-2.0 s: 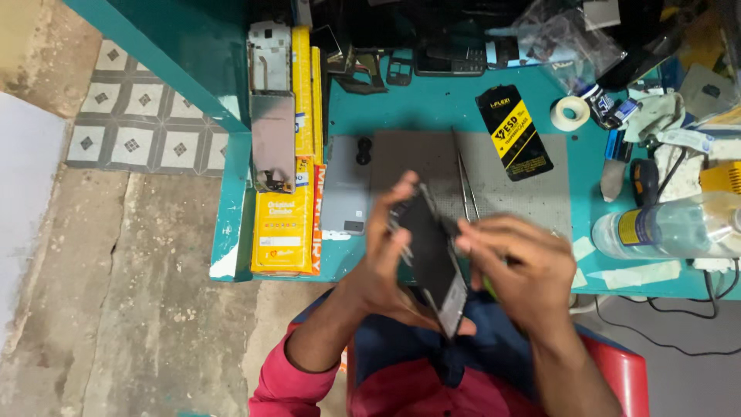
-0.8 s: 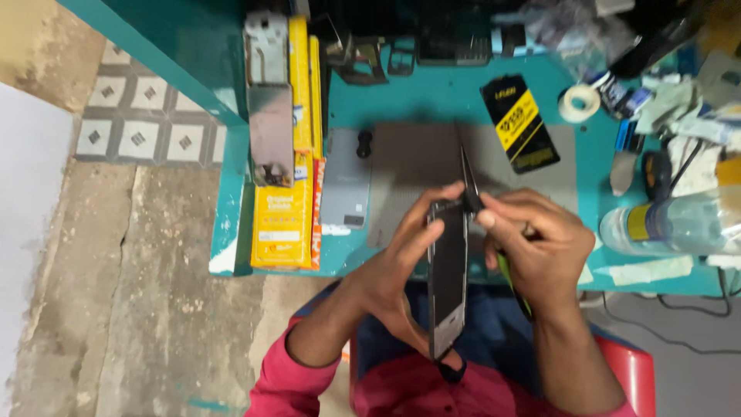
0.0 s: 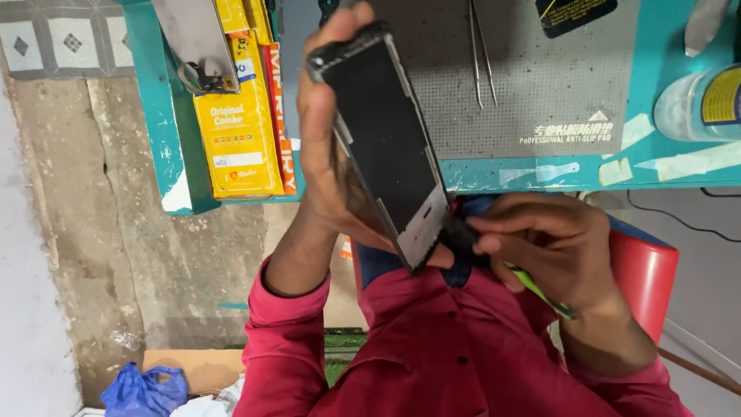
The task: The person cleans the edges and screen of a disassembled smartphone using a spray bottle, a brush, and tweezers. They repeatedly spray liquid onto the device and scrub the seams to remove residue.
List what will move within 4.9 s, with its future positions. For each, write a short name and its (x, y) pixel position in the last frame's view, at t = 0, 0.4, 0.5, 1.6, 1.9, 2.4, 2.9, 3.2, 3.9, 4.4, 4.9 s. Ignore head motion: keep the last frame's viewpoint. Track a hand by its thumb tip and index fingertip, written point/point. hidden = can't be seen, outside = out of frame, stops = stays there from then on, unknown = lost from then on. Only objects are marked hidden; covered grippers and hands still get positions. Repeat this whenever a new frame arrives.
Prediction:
black smartphone frame: (382, 145) (395, 135) (400, 138) (385, 143) (385, 145) (374, 139) (364, 141) (365, 142) (399, 145) (382, 162) (392, 160)
green and black toothbrush: (514, 271) (515, 224) (516, 217) (535, 186) (536, 196) (544, 194) (530, 184) (541, 176) (549, 169) (556, 167) (561, 145)
left hand: (454, 236)/(303, 90) (468, 244)/(333, 98) (471, 243)/(342, 113) (460, 231)/(307, 144) (437, 220)/(292, 119) (298, 141)/(298, 59) (338, 156)/(268, 89) (348, 163)/(268, 113) (437, 215)/(311, 110) (311, 138)/(308, 60) (333, 142)/(319, 57)
right hand: (487, 248)/(479, 233) (501, 205)/(502, 192) (496, 198)/(494, 187) (511, 176)/(499, 177) (506, 187)/(500, 188) (519, 183)/(517, 178) (501, 172)/(504, 173) (504, 158)/(503, 159) (521, 174)/(509, 173) (518, 178)/(521, 178) (516, 152)/(502, 145)

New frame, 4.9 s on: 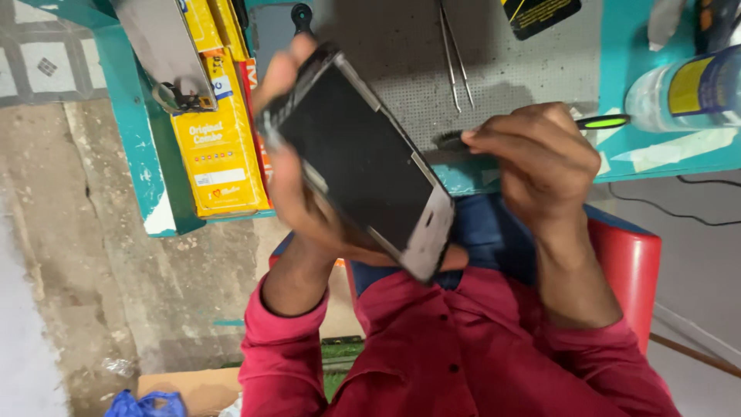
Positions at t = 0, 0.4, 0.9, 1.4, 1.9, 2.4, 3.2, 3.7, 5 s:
black smartphone frame: (361, 162) (348, 154) (332, 166) (330, 178) (344, 158) (343, 163) (378, 173) (386, 175) (392, 171)
green and black toothbrush: (535, 131) (536, 171) (517, 192) (521, 190) (532, 188) (527, 204) (518, 218) (521, 222) (520, 236)
left hand: (295, 150)/(275, 59) (269, 181)/(225, 97) (223, 214)/(200, 122) (216, 243)/(183, 147) (227, 183)/(216, 95) (229, 187)/(222, 93) (290, 180)/(288, 79) (452, 282)/(263, 223) (440, 301)/(243, 133)
right hand: (491, 140)/(475, 135) (522, 177)/(518, 139) (478, 192)/(470, 179) (471, 194)/(467, 179) (478, 191)/(475, 187) (473, 203)/(475, 196) (479, 215)/(481, 206) (479, 221)/(483, 210) (480, 249)/(489, 222)

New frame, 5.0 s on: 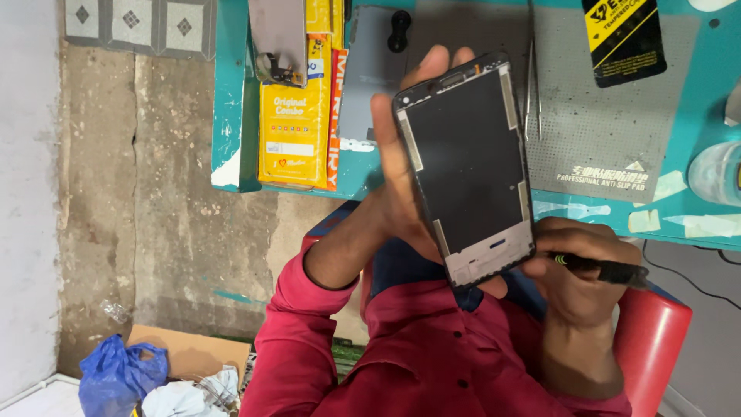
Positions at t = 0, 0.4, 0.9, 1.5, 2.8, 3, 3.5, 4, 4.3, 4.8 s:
black smartphone frame: (468, 170) (505, 138) (551, 171) (486, 279) (458, 130) (453, 122) (464, 147) (459, 150) stops
green and black toothbrush: (565, 262) (600, 251) (689, 223) (583, 241) (655, 30) (686, 65) stops
metal tweezers: (533, 75) (533, 75) (533, 75) (533, 75) (533, 75) (533, 75) (548, 63) (554, 36) (569, 27) (567, 53)
left hand: (490, 296)/(381, 92) (496, 263)/(404, 71) (479, 196)/(476, 101) (440, 334)/(509, 199) (467, 227)/(437, 40) (465, 222)/(424, 33) (470, 237)/(431, 47) (476, 270)/(418, 67) (478, 274)/(426, 71) (483, 278)/(430, 70)
right hand: (525, 266)/(536, 244) (575, 235)/(572, 225) (667, 168)/(671, 164) (546, 214)/(551, 199) (614, 51)/outside (560, 55)/(588, 29) (539, 83)/(550, 60) (555, 74)/(561, 63) (570, 60)/(575, 57) (616, 122)/(654, 93)

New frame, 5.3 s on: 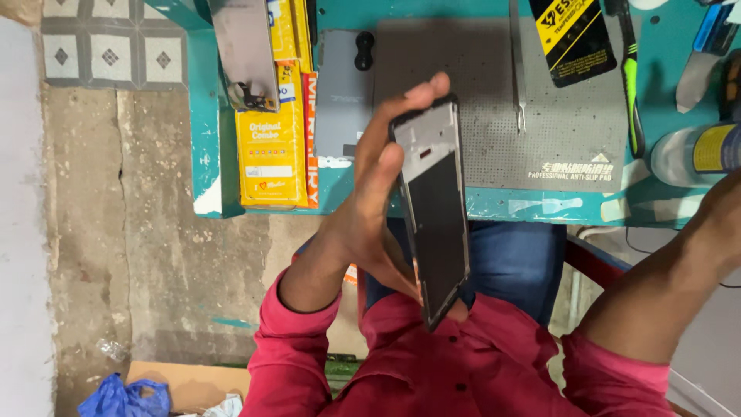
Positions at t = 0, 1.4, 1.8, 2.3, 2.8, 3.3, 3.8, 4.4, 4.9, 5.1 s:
black smartphone frame: (433, 208) (425, 265) (415, 258) (416, 259) (430, 260) (435, 259) (436, 258) (429, 224) (422, 196) (420, 183)
clear spray bottle: (709, 154) (590, 253) (518, 172) (489, 198) (465, 229) (470, 220) (477, 228) (451, 259) (438, 258) (443, 256)
left hand: (447, 323)/(386, 153) (388, 367)/(399, 167) (397, 390)/(376, 147) (393, 382)/(372, 163) (424, 382)/(393, 181) (427, 383)/(404, 179) (433, 381)/(405, 175) (442, 343)/(388, 144) (444, 318)/(376, 93) (449, 309)/(367, 93)
right hand: (678, 144)/(728, 106) (527, 242)/(696, 184) (464, 169)/(581, 119) (467, 183)/(559, 131) (461, 208)/(511, 134) (451, 213)/(514, 141) (451, 223)/(514, 142) (455, 277)/(479, 209) (451, 284)/(476, 216) (451, 284)/(477, 217)

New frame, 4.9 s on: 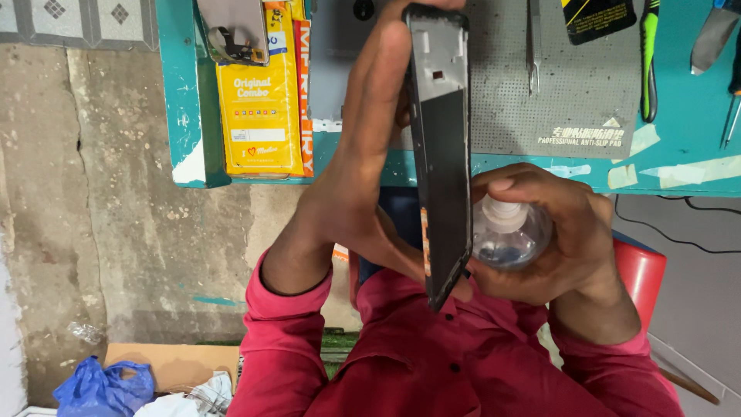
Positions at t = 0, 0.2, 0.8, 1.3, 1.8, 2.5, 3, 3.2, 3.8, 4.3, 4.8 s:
black smartphone frame: (442, 156) (438, 140) (414, 129) (413, 138) (401, 146) (448, 103) (460, 91) (465, 97) (469, 81) (463, 77) (450, 74)
metal tweezers: (534, 32) (534, 32) (534, 32) (534, 32) (534, 32) (534, 32) (534, 32) (534, 32) (600, 39) (586, 144) (530, 165)
clear spray bottle: (509, 232) (506, 229) (509, 224) (524, 220) (520, 227) (712, 118) (692, 52) (728, 28) stops
left hand: (460, 293)/(393, 21) (465, 283)/(378, 24) (456, 262)/(333, 16) (470, 258)/(326, 82) (374, 170)/(303, 12) (475, 229)/outside (470, 188)/(438, 13) (471, 185)/(446, 11) (478, 169)/outside (466, 152)/(460, 24) (461, 148)/(429, 22)
right hand: (462, 255)/(499, 179) (461, 255)/(498, 181) (474, 251)/(512, 170) (478, 246)/(530, 165) (473, 257)/(512, 185) (719, 89)/outside (735, 62)/(728, 57) (659, 86)/(658, 82) (574, 56)/(607, 42) (554, 136)/(560, 126) (505, 158)/(513, 144)

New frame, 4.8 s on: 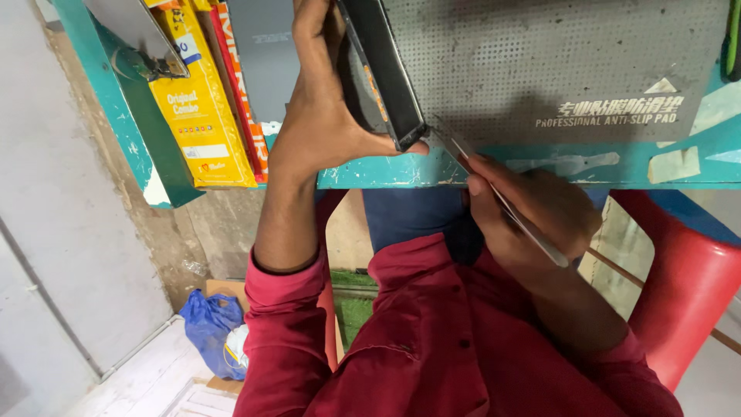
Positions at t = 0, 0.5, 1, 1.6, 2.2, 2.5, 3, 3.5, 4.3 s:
black smartphone frame: (382, 64) (382, 64) (378, 66) (369, 62) (366, 65) (359, 66) (361, 65) stops
metal tweezers: (498, 193) (494, 192) (475, 173) (467, 182) (449, 151) (414, 23) (430, 11) (425, 4) (488, 178)
left hand: (420, 155)/(326, 1) (423, 153)/outside (423, 154)/outside (419, 149)/outside (422, 158)/outside (418, 163)/outside (413, 163)/outside (415, 164)/outside (417, 162)/outside
right hand: (472, 175)/(479, 159) (465, 172)/(470, 154) (439, 141)/(443, 118) (437, 156)/(435, 130) (420, 135)/(417, 107) (387, 6)/outside outside outside (454, 167)/(448, 145)

